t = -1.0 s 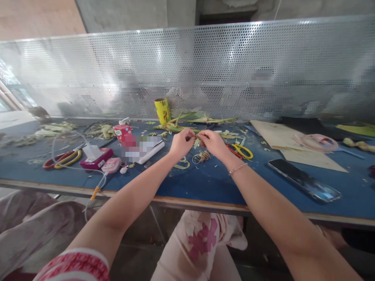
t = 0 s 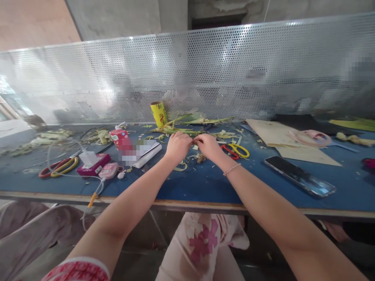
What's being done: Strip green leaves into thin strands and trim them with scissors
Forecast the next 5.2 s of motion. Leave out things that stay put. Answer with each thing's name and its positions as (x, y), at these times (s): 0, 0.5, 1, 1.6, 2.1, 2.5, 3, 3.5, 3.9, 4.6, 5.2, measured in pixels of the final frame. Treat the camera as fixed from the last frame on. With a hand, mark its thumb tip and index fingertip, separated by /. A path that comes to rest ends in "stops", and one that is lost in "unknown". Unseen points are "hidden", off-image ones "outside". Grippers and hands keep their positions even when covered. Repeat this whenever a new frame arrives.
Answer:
green leaf strands: (193, 141) (194, 145) (191, 145) (191, 143) (192, 143) (190, 142) (189, 143) (190, 142) (192, 142) (185, 145) (190, 146)
left hand: (193, 143)/(190, 146) (191, 147)/(190, 150) (190, 145)/(188, 145) (189, 143)/(188, 143) (190, 141)/(189, 143) (187, 142)/(187, 143) (184, 142)/(184, 143) unknown
right hand: (195, 141)/(192, 144) (196, 146)/(196, 145) (195, 147)/(195, 148) (195, 146)/(193, 147) (195, 144)/(196, 150) (194, 145)/(193, 150) (193, 147)/(194, 152) (193, 145)/(194, 150) (193, 146)/(198, 151) (189, 146)/(193, 152) (193, 154)/(198, 160)

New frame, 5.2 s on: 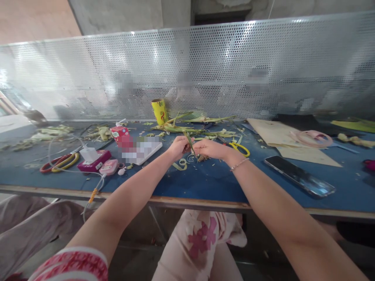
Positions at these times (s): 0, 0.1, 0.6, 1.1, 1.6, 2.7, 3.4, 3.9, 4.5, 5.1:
left hand: (196, 138)/(188, 146) (197, 139)/(188, 146) (193, 142)/(184, 147) (196, 146)/(193, 144) (198, 145)/(192, 140) (198, 144)/(196, 143) (199, 143)/(196, 144) (197, 143)/(195, 144) (197, 142)/(195, 145) (194, 141)/(194, 144)
right hand: (193, 152)/(198, 158) (193, 153)/(198, 159) (198, 141)/(199, 146) (197, 141)/(196, 141) (197, 140)/(196, 139) (198, 138)/(196, 136) (197, 143)/(196, 146) (200, 142)/(198, 144) (199, 142)/(196, 142) (196, 143)/(195, 144)

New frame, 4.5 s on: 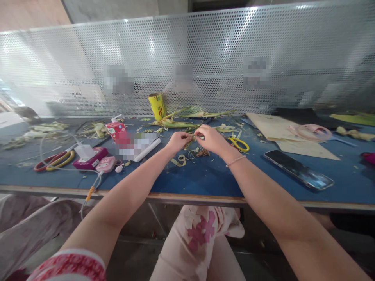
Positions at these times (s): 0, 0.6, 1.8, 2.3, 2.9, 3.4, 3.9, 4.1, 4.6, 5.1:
green leaf strands: (193, 138) (191, 137) (192, 137) (192, 136) (191, 138) (195, 138) (194, 138) (195, 138) (191, 133) (190, 131)
left hand: (195, 138)/(193, 141) (192, 136)/(192, 140) (191, 136)/(192, 139) (189, 136)/(190, 138) (191, 138)/(193, 140) (190, 141)/(192, 142) (192, 140)/(192, 142) (191, 141)/(193, 141) (184, 135)/(190, 134) (187, 131)/(188, 132)
right hand: (198, 138)/(195, 138) (195, 139)/(193, 140) (195, 137)/(194, 140) (194, 136)/(193, 138) (192, 138)/(191, 142) (189, 140)/(194, 142) (191, 140)/(193, 141) (191, 140)/(194, 140) (194, 136)/(191, 135) (193, 132)/(186, 133)

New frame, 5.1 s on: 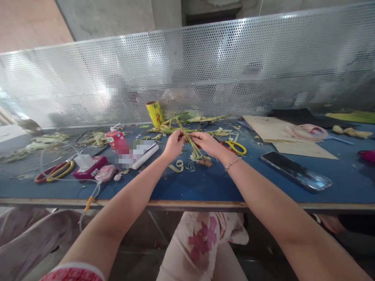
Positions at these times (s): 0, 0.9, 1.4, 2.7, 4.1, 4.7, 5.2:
right hand: (190, 138)/(184, 139) (194, 142)/(190, 139) (192, 137)/(192, 139) (189, 137)/(191, 139) (189, 136)/(188, 139) (189, 134)/(190, 138) (189, 138)/(190, 142)

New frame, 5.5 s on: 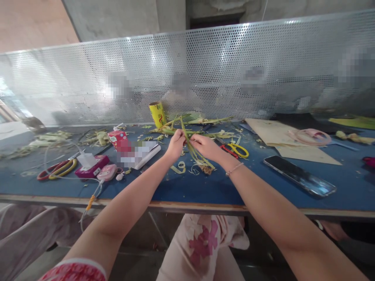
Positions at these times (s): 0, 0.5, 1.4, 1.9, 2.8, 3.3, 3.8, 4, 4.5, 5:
green leaf strands: (187, 139) (189, 139) (183, 145) (189, 138) (181, 140) (184, 138) (189, 139) (189, 139) (191, 138) (174, 130)
scissors with red and yellow handles: (235, 150) (235, 150) (235, 150) (235, 150) (228, 150) (224, 136) (223, 129) (219, 130) (235, 131) (223, 135)
left hand: (186, 135)/(184, 138) (189, 133)/(186, 141) (187, 134)/(182, 142) (186, 136)/(184, 137) (184, 138)/(186, 138) (186, 140)/(187, 140) (189, 140)/(189, 142) (189, 140)/(189, 143) (188, 143)/(187, 145) (178, 132)/(179, 131)

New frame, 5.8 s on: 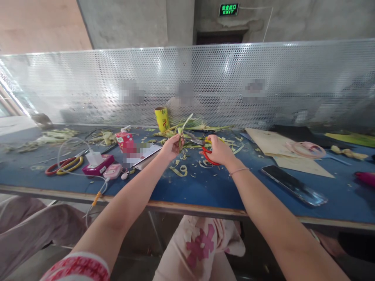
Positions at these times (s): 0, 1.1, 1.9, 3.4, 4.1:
green leaf strands: (181, 137) (185, 144) (186, 146) (183, 145) (185, 142)

